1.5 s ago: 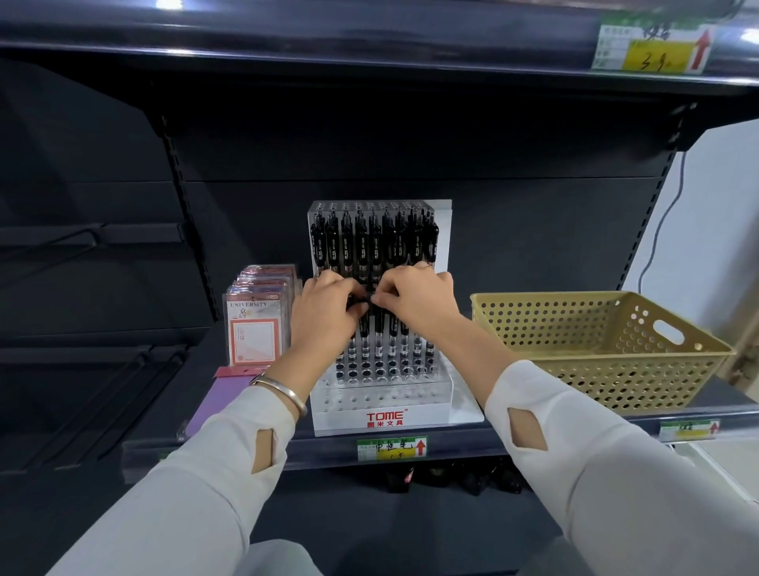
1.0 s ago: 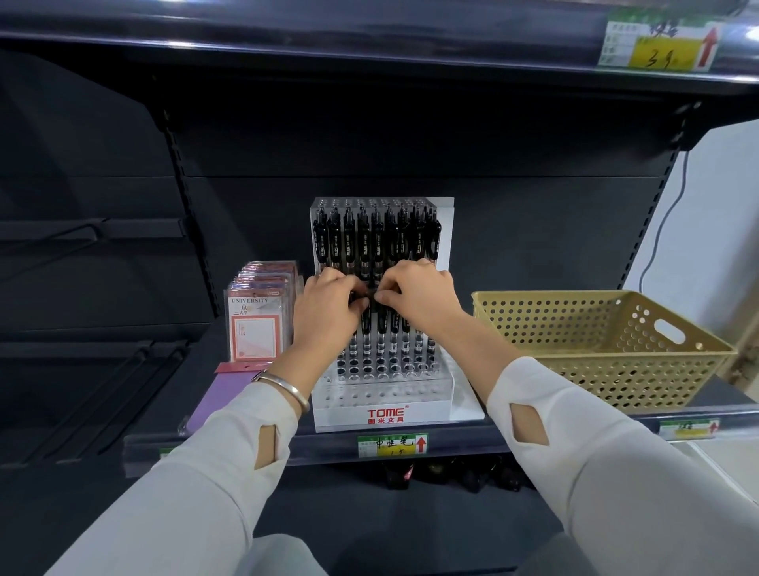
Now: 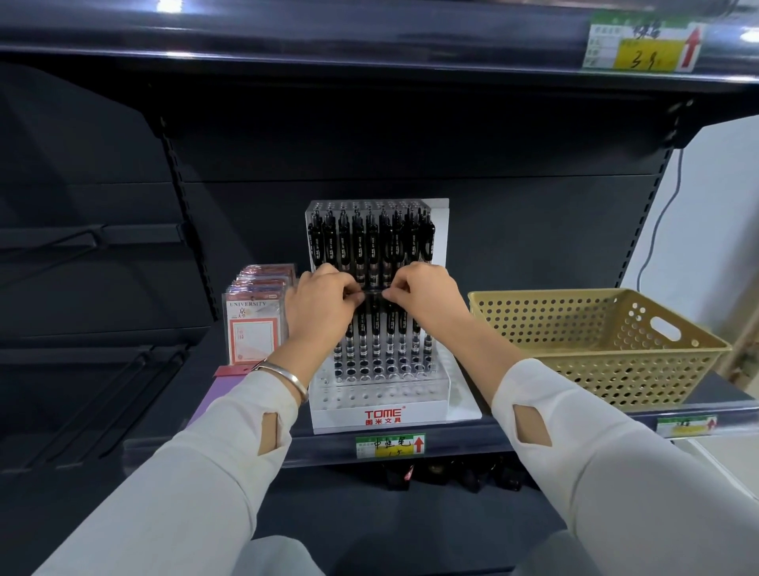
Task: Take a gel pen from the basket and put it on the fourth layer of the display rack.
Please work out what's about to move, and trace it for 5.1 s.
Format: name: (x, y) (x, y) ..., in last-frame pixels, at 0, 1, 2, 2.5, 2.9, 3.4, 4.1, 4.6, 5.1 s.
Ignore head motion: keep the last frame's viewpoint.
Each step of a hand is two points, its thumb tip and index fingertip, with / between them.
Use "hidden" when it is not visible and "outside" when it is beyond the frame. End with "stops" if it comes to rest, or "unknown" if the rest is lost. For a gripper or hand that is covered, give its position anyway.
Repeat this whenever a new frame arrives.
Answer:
bunch of black gel pens: hidden hidden hidden (570, 368) (596, 377) (576, 358) (558, 312) (555, 295) (505, 268)
black gel pen: hidden hidden hidden hidden hidden hidden (572, 262) (591, 238) (585, 261)
left hand: (362, 284)/(357, 284) (389, 284)/(391, 274) (565, 353)/(563, 353) (579, 381)/(561, 357) (625, 390)/(589, 371) (578, 371)/(570, 353) (576, 284)/(578, 290) (578, 266)/(578, 264) (507, 236)/(518, 239)
right hand: (384, 285)/(396, 290) (415, 286)/(414, 287) (607, 308)/(594, 315) (635, 338)/(611, 341) (643, 341)/(623, 347) (653, 330)/(632, 335) (625, 322)/(614, 334) (576, 238)/(563, 254) (565, 263)/(560, 263)

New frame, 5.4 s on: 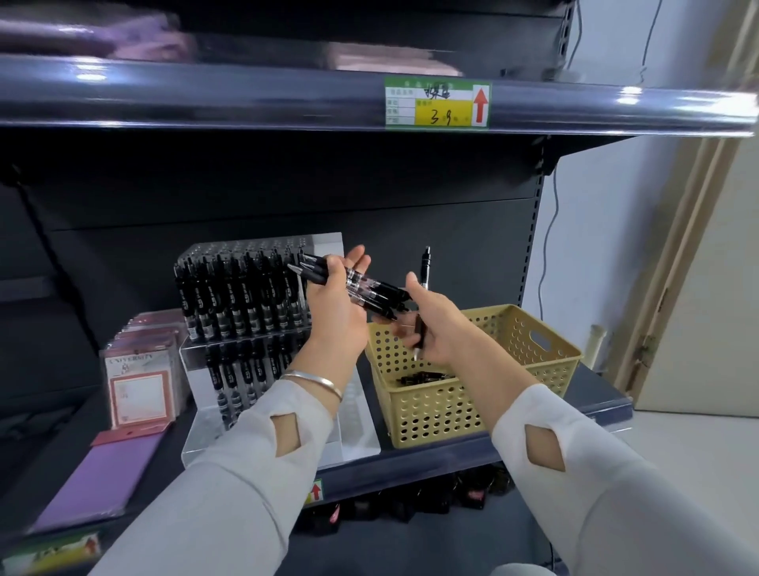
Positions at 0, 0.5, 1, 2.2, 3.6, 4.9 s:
bunch of black gel pens: (353, 286) (353, 299) (333, 354) (230, 333) (143, 388) (206, 386)
black gel pen: (422, 302) (428, 280) (362, 275) (257, 323) (173, 382) hidden
left hand: (337, 255)/(349, 260) (361, 278)/(363, 278) (367, 329)/(356, 317) (263, 327)/(252, 332) (173, 369)/(163, 378) (237, 356)/(241, 360)
right hand: (404, 277)/(391, 304) (401, 263)/(405, 296) (333, 288)/(362, 307) (249, 304)/(243, 322) (169, 336)/(174, 330) (240, 301)/(234, 313)

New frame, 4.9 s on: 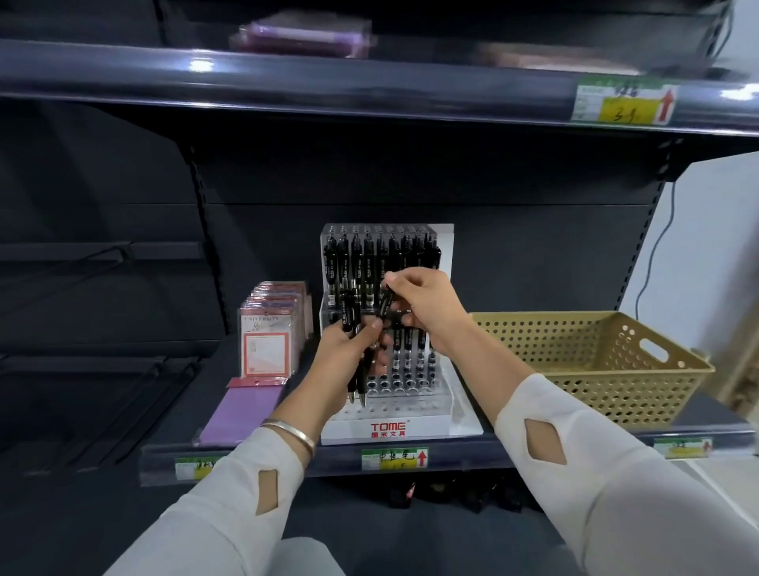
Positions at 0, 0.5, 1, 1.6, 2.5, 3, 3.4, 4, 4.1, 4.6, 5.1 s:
bunch of black gel pens: (355, 344) (396, 337) (399, 341) (406, 357) (374, 339) (385, 343) (389, 344) hidden hidden hidden hidden
black gel pen: (382, 311) (449, 330) (438, 344) stops
black gel pen: hidden hidden hidden hidden (426, 329) (425, 346) stops
black gel pen: hidden hidden hidden hidden hidden hidden hidden (397, 350) (401, 332) (413, 331) (412, 345)
left hand: (381, 323)/(384, 326) (419, 317)/(410, 320) (411, 323)/(413, 323) (419, 331)/(423, 336) (386, 316)/(392, 326) (385, 317)/(390, 325) (390, 327)/(399, 331) (394, 322)/(409, 328) (389, 318)/(402, 315) (384, 335)/(398, 329) (408, 362)/(399, 378)
right hand: (388, 275)/(382, 285) (455, 281)/(451, 291) (427, 306)/(435, 314) (443, 301)/(446, 314) (425, 282)/(420, 289) (413, 306)/(422, 311) (420, 313)/(426, 319) (400, 291)/(395, 295) (408, 280)/(401, 284) (417, 280)/(410, 283) (410, 312)/(408, 317)

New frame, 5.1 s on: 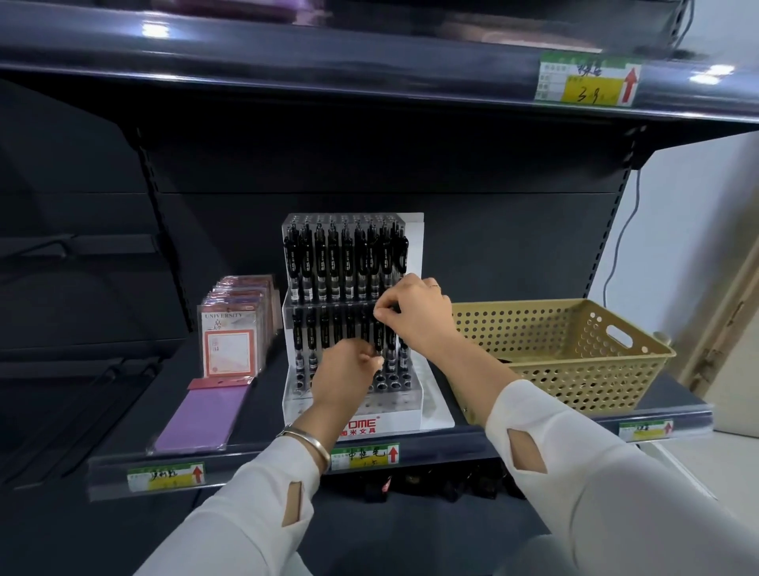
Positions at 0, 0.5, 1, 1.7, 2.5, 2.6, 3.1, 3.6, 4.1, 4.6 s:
bunch of black gel pens: hidden hidden hidden (535, 376) (543, 364) (542, 352) (530, 320) (515, 259) (468, 325) (400, 320)
left hand: (375, 357)/(366, 373) (381, 347)/(372, 352) (507, 349)/(506, 338) (532, 388)/(534, 361) (540, 376)/(532, 366) (543, 361)/(534, 354) (544, 310)/(543, 319) (524, 262)/(523, 265) (504, 319)/(494, 334) (367, 288)/(400, 329)
right hand: (376, 305)/(375, 310) (401, 294)/(394, 293) (544, 345)/(532, 356) (587, 355)/(561, 346) (600, 360)/(579, 356) (595, 354)/(578, 352) (558, 331)/(545, 336) (559, 275)/(544, 276) (491, 275)/(491, 284) (429, 291)/(436, 307)

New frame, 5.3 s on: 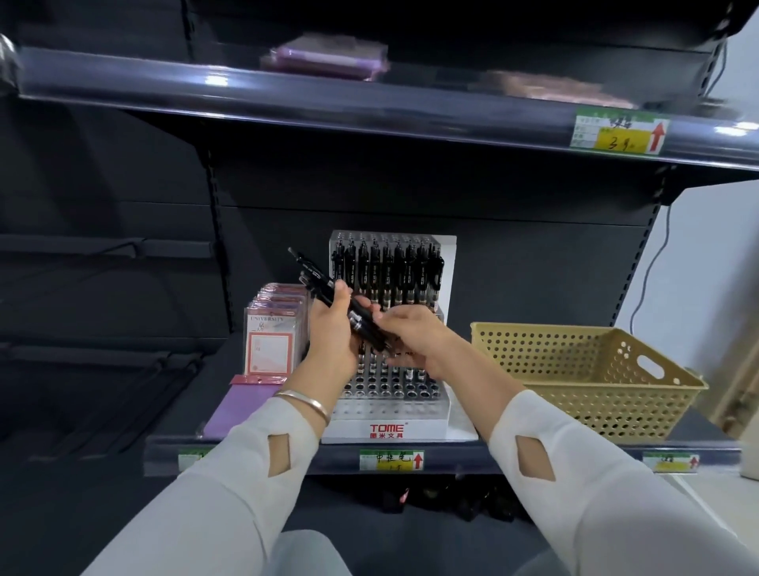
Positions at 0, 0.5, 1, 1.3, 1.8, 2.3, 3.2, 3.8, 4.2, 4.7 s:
bunch of black gel pens: (344, 304) (360, 336) (355, 321) (360, 334) (357, 351) (364, 361) (348, 361) (352, 356) (358, 359) hidden
black gel pen: hidden (375, 312) (396, 304) (400, 344) (400, 352) (399, 358) (399, 358) (399, 358) hidden hidden
black gel pen: hidden hidden hidden hidden hidden (381, 339) (391, 337) (387, 352) (387, 353) (394, 353)
left hand: (344, 280)/(352, 292) (379, 306)/(384, 312) (372, 303)/(378, 308) (388, 311)/(376, 313) (372, 321)/(375, 320) (380, 327)/(384, 332) (374, 320)/(370, 333) (361, 326)/(368, 331) (363, 325)/(369, 320) (368, 326)/(379, 322)
right hand: (370, 314)/(370, 327) (376, 268)/(375, 275) (402, 261)/(397, 267) (401, 295)/(396, 300) (395, 316)/(402, 323) (392, 290)/(385, 294) (392, 286)/(390, 293) (389, 311)/(390, 317) (384, 317)/(387, 324) (363, 301)/(360, 306)

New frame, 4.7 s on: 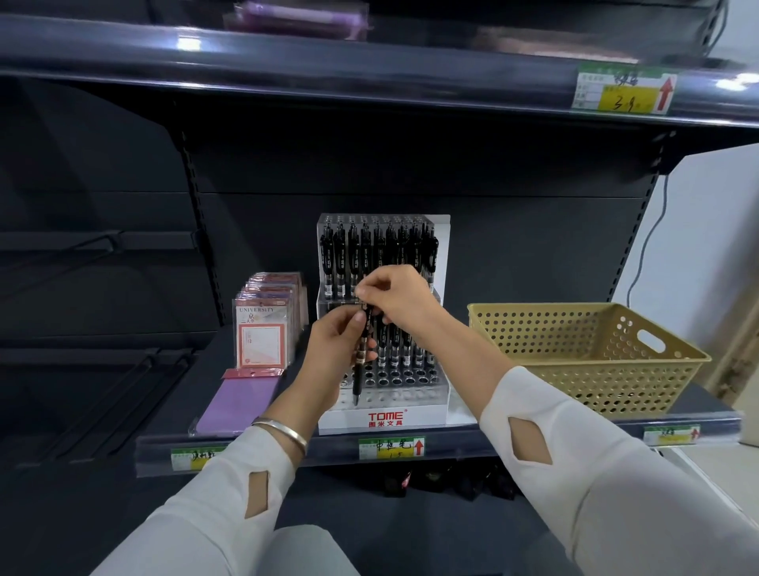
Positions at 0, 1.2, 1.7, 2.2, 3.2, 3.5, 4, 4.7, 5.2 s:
black gel pen: (359, 352) (368, 335) (383, 338) hidden hidden hidden hidden hidden hidden
bunch of black gel pens: hidden hidden hidden hidden (570, 391) (577, 394) (575, 369) (578, 342) (567, 327)
left hand: (362, 312)/(373, 308) (368, 350)/(363, 354) (371, 341)/(360, 344) (530, 330)/(533, 327) (577, 401)/(561, 380) (589, 408)/(566, 388) (571, 369)/(572, 370) (606, 329)/(610, 330) (584, 304)/(583, 311)
right hand: (355, 287)/(352, 292) (359, 305)/(372, 306) (415, 285)/(413, 287) (566, 345)/(553, 349) (626, 370)/(599, 359) (643, 367)/(616, 354) (621, 388)/(591, 379) (579, 351)/(564, 347) (594, 363)/(571, 353)

